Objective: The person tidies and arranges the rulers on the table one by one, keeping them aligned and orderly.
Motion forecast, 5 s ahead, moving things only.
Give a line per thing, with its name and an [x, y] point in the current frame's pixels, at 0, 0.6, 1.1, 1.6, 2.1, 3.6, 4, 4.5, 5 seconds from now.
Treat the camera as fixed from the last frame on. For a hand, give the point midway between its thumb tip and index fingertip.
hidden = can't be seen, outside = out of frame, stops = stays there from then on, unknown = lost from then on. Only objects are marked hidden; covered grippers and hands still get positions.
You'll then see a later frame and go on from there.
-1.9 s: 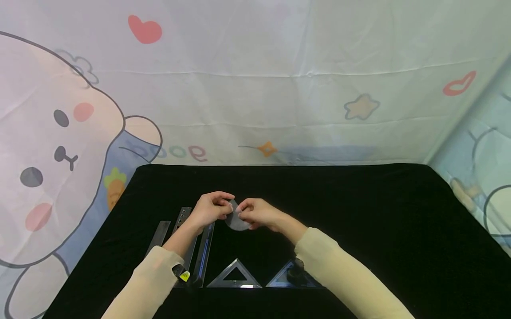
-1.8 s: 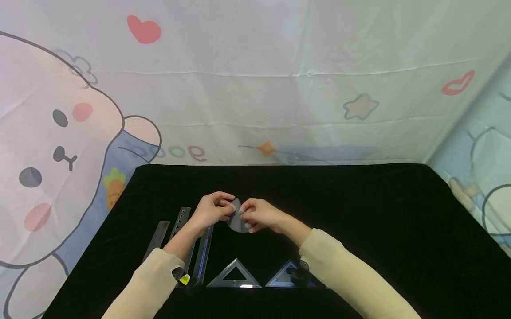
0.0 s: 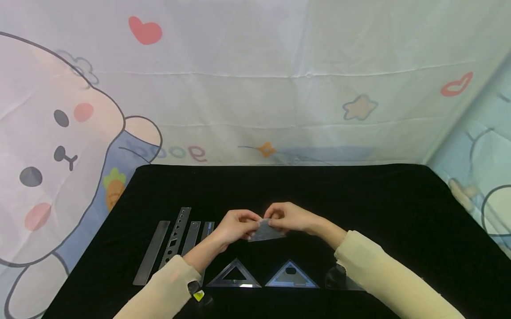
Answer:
clear semicircular protractor: [265, 231] [281, 235] [297, 239] [317, 245] [338, 251] [386, 271] [394, 279] stops
left hand: [259, 219] [273, 223] [289, 226] [306, 232] [324, 237] [370, 255] [378, 263] stops
right hand: [265, 217] [281, 222] [297, 225] [315, 232] [334, 237] [377, 254] [385, 262] stops

